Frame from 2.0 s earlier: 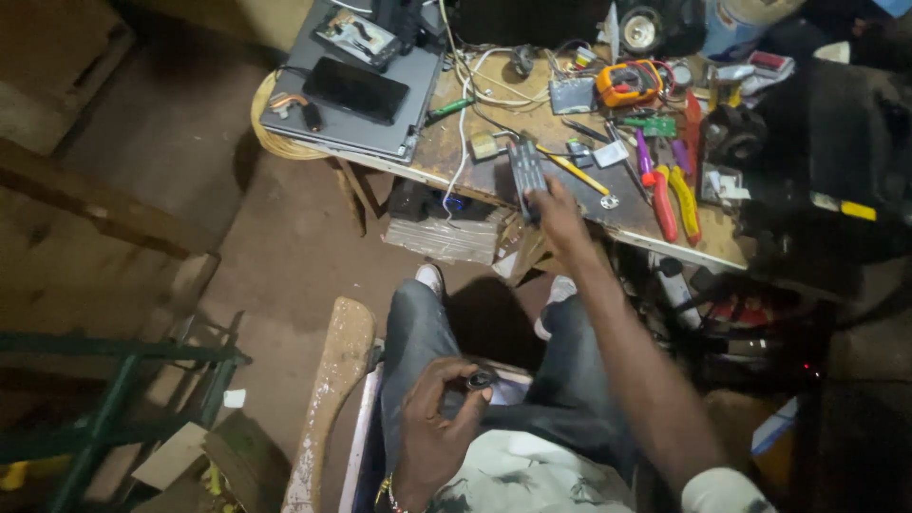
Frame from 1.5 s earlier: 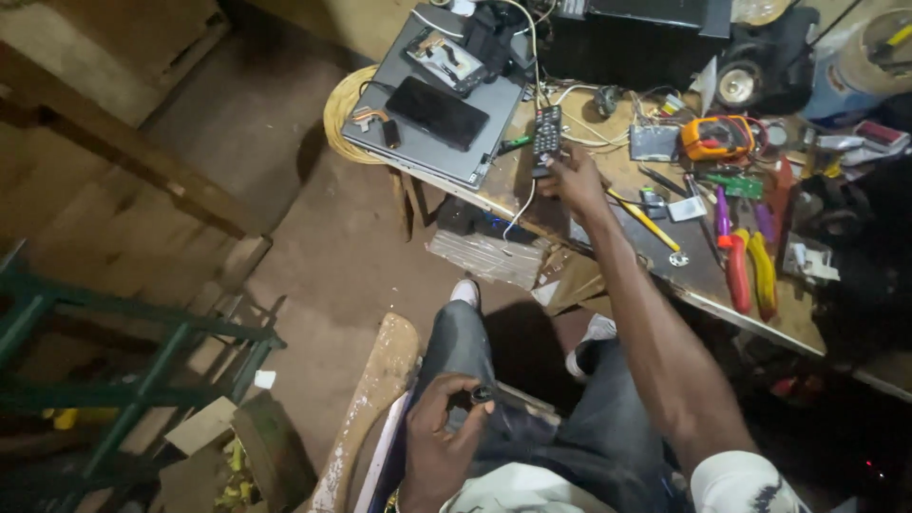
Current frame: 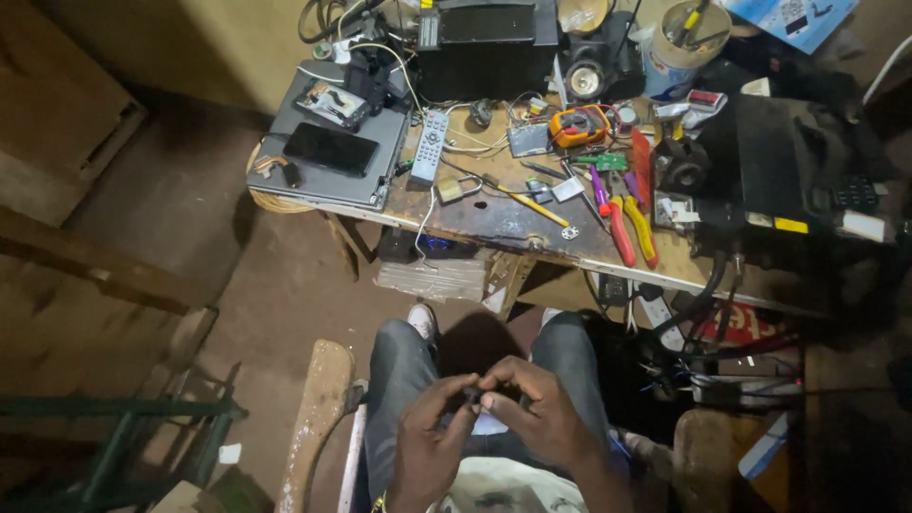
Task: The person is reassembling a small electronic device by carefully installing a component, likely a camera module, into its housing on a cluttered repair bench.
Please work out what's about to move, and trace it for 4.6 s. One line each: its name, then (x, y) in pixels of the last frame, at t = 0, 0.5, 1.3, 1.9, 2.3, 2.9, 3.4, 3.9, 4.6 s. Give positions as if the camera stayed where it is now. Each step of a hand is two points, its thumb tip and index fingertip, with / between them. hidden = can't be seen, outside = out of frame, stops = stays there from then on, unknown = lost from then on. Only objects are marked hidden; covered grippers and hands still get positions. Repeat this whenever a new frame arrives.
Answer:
small round black device housing: (473, 393) (491, 392) (489, 393) (486, 397) (488, 399) (482, 405) (496, 400) stops
left hand: (470, 403)/(477, 380) (494, 400)/(502, 392) (488, 408)/(489, 412) (479, 407)/(483, 415) (479, 405)/(482, 416) (470, 413)/(474, 420) (477, 409)/(484, 409) stops
right hand: (485, 394)/(481, 391) (500, 398)/(482, 378) (492, 405)/(478, 381) (491, 401)/(480, 388) (496, 405)/(483, 389) (483, 415)/(474, 392) (482, 417)/(492, 392) (483, 417)/(483, 384) (490, 418)/(488, 387)

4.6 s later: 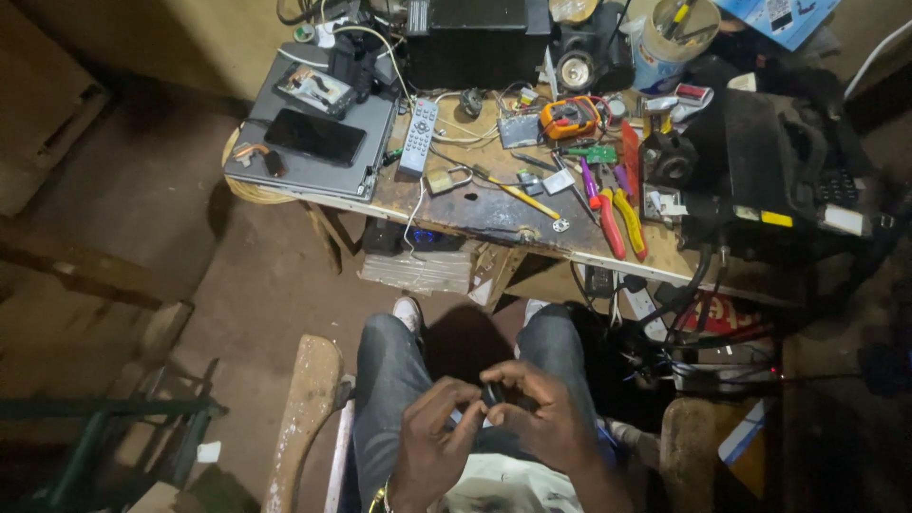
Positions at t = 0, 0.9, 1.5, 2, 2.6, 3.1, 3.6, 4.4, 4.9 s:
small round black device housing: (492, 393) (486, 401) (479, 398) (478, 396) (470, 397) (485, 394) (483, 394) (487, 399) (484, 404)
left hand: (476, 401)/(480, 404) (471, 397)/(487, 388) (458, 398)/(477, 403) (477, 397)/(481, 390) (462, 399)/(475, 399) (471, 400)/(478, 396) (476, 399)/(482, 393) stops
right hand: (486, 410)/(484, 379) (481, 420)/(476, 387) (486, 412)/(479, 380) (483, 403)/(468, 381) (477, 412)/(465, 384) (496, 405)/(476, 378) (492, 408)/(477, 376) (491, 413)/(483, 380) (494, 411)/(482, 393)

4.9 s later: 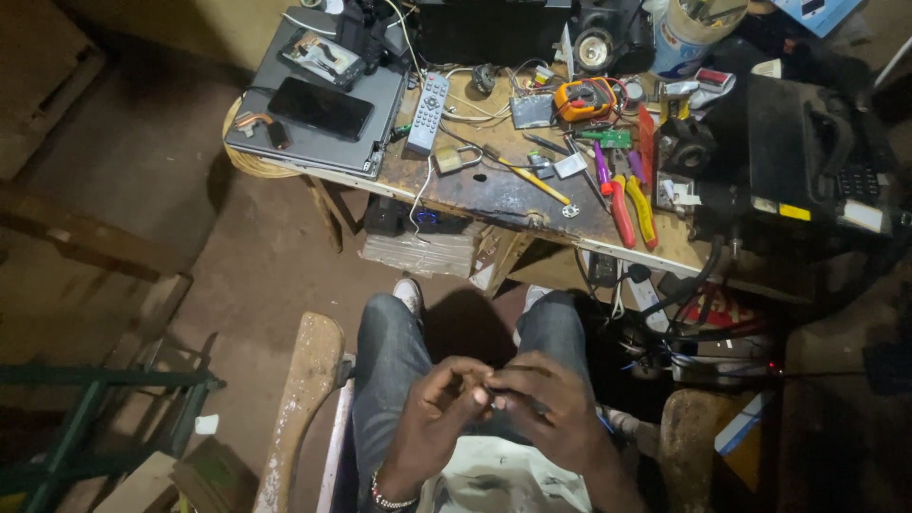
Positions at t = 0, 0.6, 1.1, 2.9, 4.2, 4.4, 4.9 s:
small round black device housing: (490, 389) (482, 380) (477, 377) (496, 184) (497, 171) stops
left hand: (484, 389)/(490, 378) (478, 386)/(486, 366) (477, 385)/(480, 363) (494, 187)/(495, 178) (494, 175)/(497, 166) stops
right hand: (501, 396)/(489, 378) (498, 397)/(497, 366) (495, 394)/(487, 384) (583, 93)/(570, 95) (522, 184)/(525, 186) stops

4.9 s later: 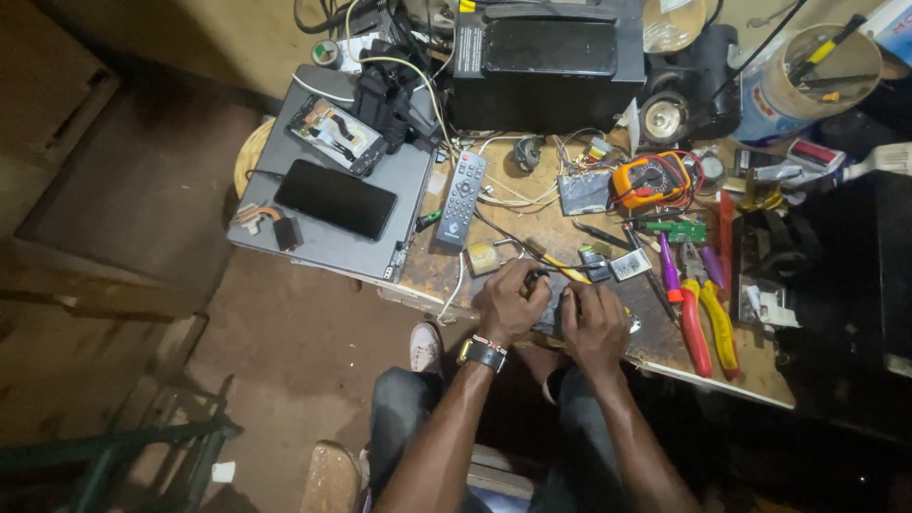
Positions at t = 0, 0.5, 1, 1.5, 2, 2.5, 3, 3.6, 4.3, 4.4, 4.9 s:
small round black device housing: (539, 272) (537, 270) (537, 273) (538, 274) (536, 276) (537, 277) (534, 286) (519, 284) (662, 194) (697, 184) (689, 178)
pink rectangular sheet: hidden hidden hidden hidden hidden hidden hidden hidden (715, 224) (675, 253) (642, 257)
left hand: (539, 279)/(540, 270) (536, 278)/(538, 265) (536, 279)/(537, 272) (535, 280)/(539, 270) (533, 280)/(538, 269) (534, 281)/(542, 270) (531, 286)/(535, 277) (518, 288)/(523, 281) (667, 198)/(672, 189) (695, 190)/(702, 179) (687, 182)/(689, 165)
right hand: (569, 293)/(572, 290) (575, 290)/(575, 292) (577, 291)/(578, 292) (577, 292)/(575, 294) (576, 294)/(576, 294) (580, 290)/(579, 293) (582, 295)/(581, 296) (623, 277)/(620, 271) (751, 254)/(735, 251) (731, 263)/(719, 245) (780, 213)/(751, 214)

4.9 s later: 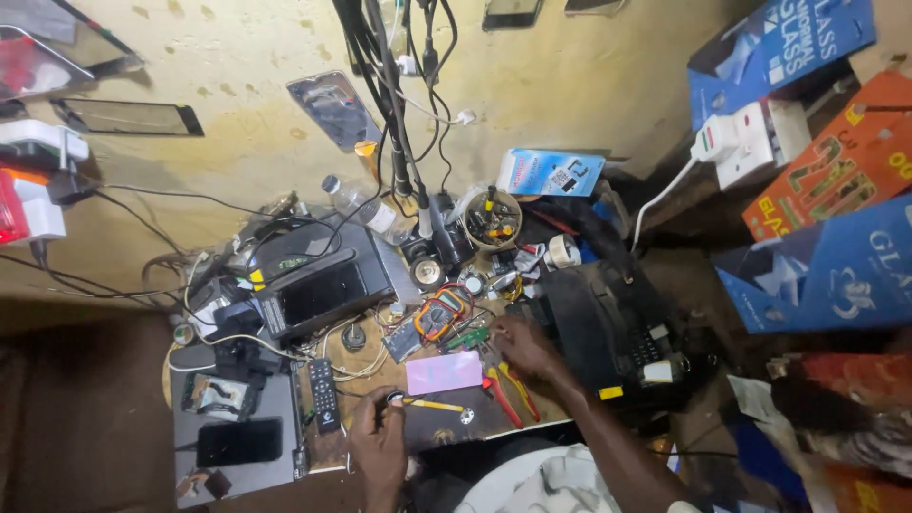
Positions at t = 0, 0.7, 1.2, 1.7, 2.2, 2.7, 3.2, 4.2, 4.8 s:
small round black device housing: (395, 399) (405, 367) (410, 349) (413, 344) (411, 343) (400, 356) (333, 434) (286, 512) outside
thin black tweezers: hidden hidden hidden hidden hidden hidden (407, 362) (379, 436) (391, 417)
left hand: (393, 405)/(394, 389) (402, 375)/(405, 361) (409, 354)/(411, 344) (412, 350)/(415, 337) (410, 348)/(412, 334) (400, 363)/(399, 345) (337, 438)/(330, 420) outside/(293, 506) outside/(286, 498)
right hand: (494, 331)/(487, 328) (514, 254)/(511, 246) (516, 248)/(509, 239) (506, 242)/(507, 246) (542, 239)/(537, 238) (483, 286)/(492, 295) (416, 333)/(419, 337) (389, 450)/(370, 433) (391, 424)/(369, 414)

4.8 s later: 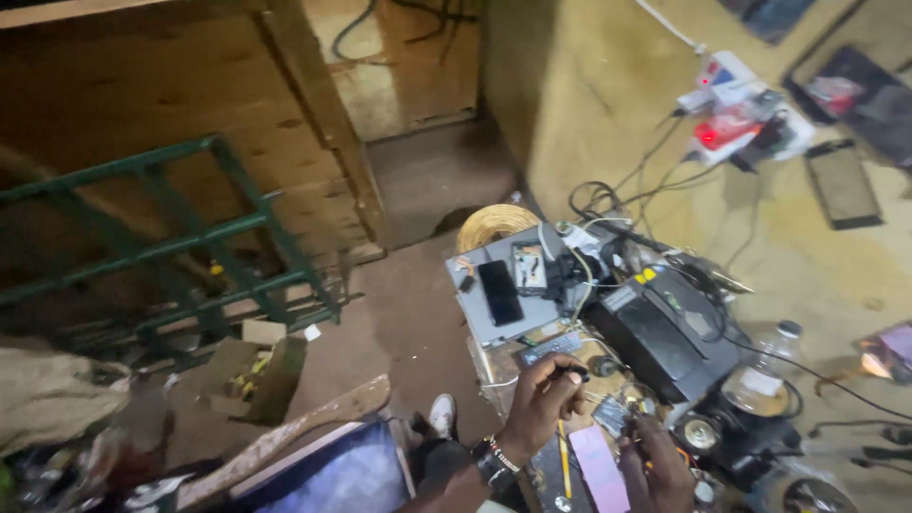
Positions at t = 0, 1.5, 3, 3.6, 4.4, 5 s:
small round black device housing: (577, 372) (678, 488) (683, 504) (679, 501) (679, 495) (686, 488)
thin black tweezers: (636, 442) outside outside outside outside outside
left hand: (576, 375)/(584, 373) (679, 497)/(680, 479) outside/(687, 493) (678, 511)/(682, 489) (677, 503)/(680, 485) (684, 497)/(690, 480)
right hand: (628, 442)/(631, 419) outside outside outside outside outside

